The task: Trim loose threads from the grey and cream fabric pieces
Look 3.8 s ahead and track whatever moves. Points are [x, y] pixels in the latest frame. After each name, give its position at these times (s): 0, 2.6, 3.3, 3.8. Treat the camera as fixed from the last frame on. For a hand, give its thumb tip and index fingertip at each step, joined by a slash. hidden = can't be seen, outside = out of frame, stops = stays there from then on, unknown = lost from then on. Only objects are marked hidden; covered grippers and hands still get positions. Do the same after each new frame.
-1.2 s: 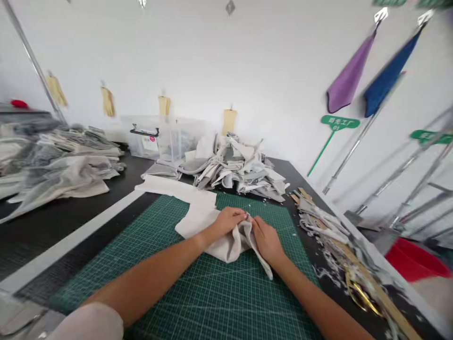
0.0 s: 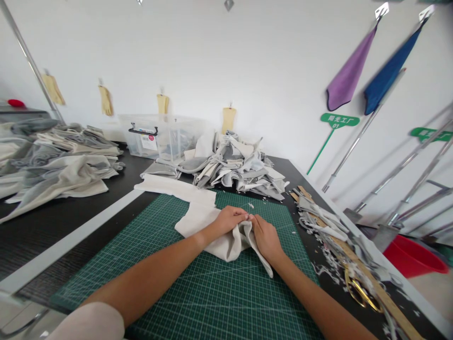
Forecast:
grey fabric piece with cream trim: [225, 244] [275, 217] [219, 257] [221, 267]
blue thread snips: hidden outside [266, 203] [269, 209]
left hand: [248, 216]/[249, 221] [197, 64]/[214, 82] [253, 201]/[255, 199] [253, 212]/[251, 212]
right hand: [253, 217]/[252, 228] [432, 199]/[412, 200] [258, 207]/[257, 209] [260, 210]/[258, 212]

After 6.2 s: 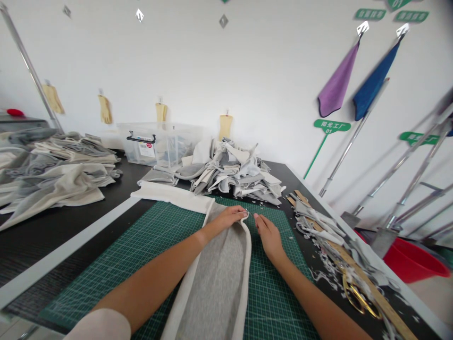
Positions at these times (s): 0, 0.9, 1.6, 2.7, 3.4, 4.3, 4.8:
blue thread snips: hidden [251, 217] [261, 221] [261, 221] [258, 221] [248, 217] [247, 218]
left hand: [248, 214]/[247, 217] [247, 216]/[247, 221] [249, 221]/[247, 226] [249, 220]/[249, 223] [247, 217]/[244, 222] [245, 214]/[246, 218] [244, 215]/[242, 220]

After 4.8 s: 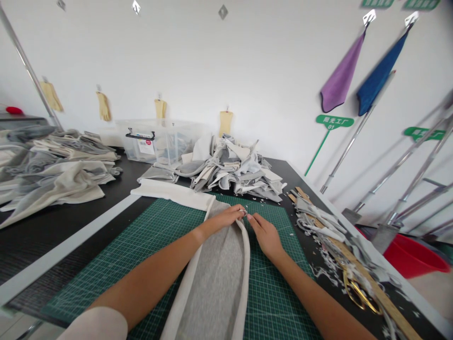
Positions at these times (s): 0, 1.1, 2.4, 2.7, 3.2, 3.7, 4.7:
grey fabric piece with cream trim: [214, 277] [215, 278] [215, 279] [214, 278] [215, 277] [218, 273] [221, 189]
blue thread snips: [248, 215] [248, 216] [248, 216] [248, 216] [252, 215] [258, 214] [287, 214]
left hand: [245, 212]/[243, 217] [246, 215]/[244, 223] [248, 214]/[245, 222] [248, 214]/[245, 222] [247, 214]/[246, 222] [250, 210]/[250, 210] [202, 126]/[199, 131]
right hand: [251, 217]/[254, 228] [251, 217]/[254, 229] [252, 217]/[254, 228] [252, 217]/[254, 228] [256, 213]/[254, 226] [252, 211]/[252, 218] [275, 219]/[271, 214]

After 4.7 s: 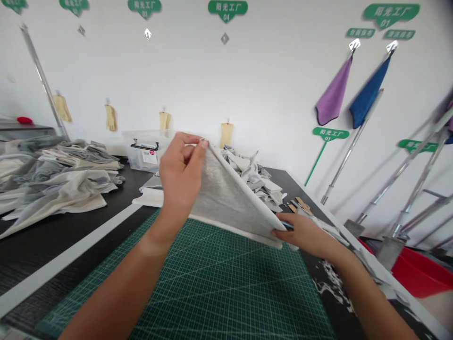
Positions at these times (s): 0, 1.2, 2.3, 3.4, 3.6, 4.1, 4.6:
grey fabric piece with cream trim: [223, 200] [211, 226] [216, 204] [252, 246] stops
blue thread snips: [287, 226] [277, 244] stops
left hand: [208, 144]/[205, 148] [221, 159]/[216, 162] [192, 144]/[188, 147] [260, 213]/[252, 223] [260, 216]/[250, 226] [264, 214]/[259, 222] [257, 205]/[258, 212]
right hand: [276, 230]/[272, 225] [262, 227]/[265, 231] [282, 220]/[279, 212] [270, 215]/[265, 208] [270, 213]/[268, 217] [268, 211]/[267, 210] [269, 210]/[276, 223]

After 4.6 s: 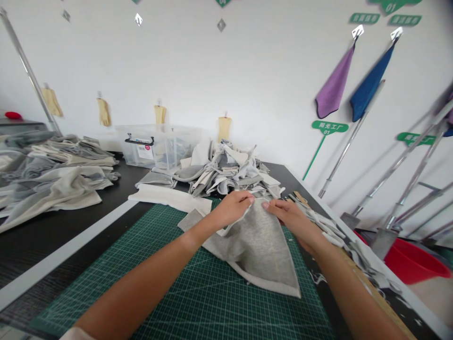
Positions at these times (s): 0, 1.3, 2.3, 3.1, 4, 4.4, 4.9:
grey fabric piece with cream trim: [249, 244] [259, 215] [278, 200] [266, 219] [272, 260] [157, 168] [89, 186]
left hand: [254, 199]/[256, 206] [217, 197]/[221, 197] [204, 158]/[206, 157] [205, 157]/[212, 154] [248, 246]/[249, 242] [141, 156]/[142, 147] [106, 199]/[104, 197]
right hand: [266, 204]/[273, 217] [309, 183]/[306, 185] [366, 168]/[374, 168] [349, 172]/[347, 174] [281, 206]/[281, 214] [284, 210]/[284, 218] [268, 224]/[274, 234]

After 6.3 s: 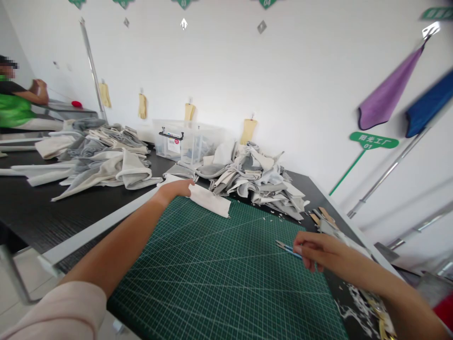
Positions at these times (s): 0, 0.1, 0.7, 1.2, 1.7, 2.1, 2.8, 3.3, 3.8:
grey fabric piece with cream trim: [202, 196] [205, 198] [226, 236] [257, 275] [251, 273] [246, 262] [293, 229] [288, 223] [286, 235]
left hand: [187, 193]/[192, 185] [192, 197]/[197, 188] [247, 215]/[246, 215] [273, 240]/[270, 226] [287, 227]/[285, 236] [292, 253]/[291, 246] [241, 199]/[246, 188] [235, 176]/[227, 187] [237, 169]/[234, 179]
right hand: [297, 246]/[301, 258] [296, 249]/[300, 261] [270, 242]/[267, 237] [276, 224]/[271, 234] [284, 224]/[288, 216] [303, 219]/[303, 203] [351, 211]/[343, 205] [362, 209]/[344, 215] [373, 211]/[358, 214]

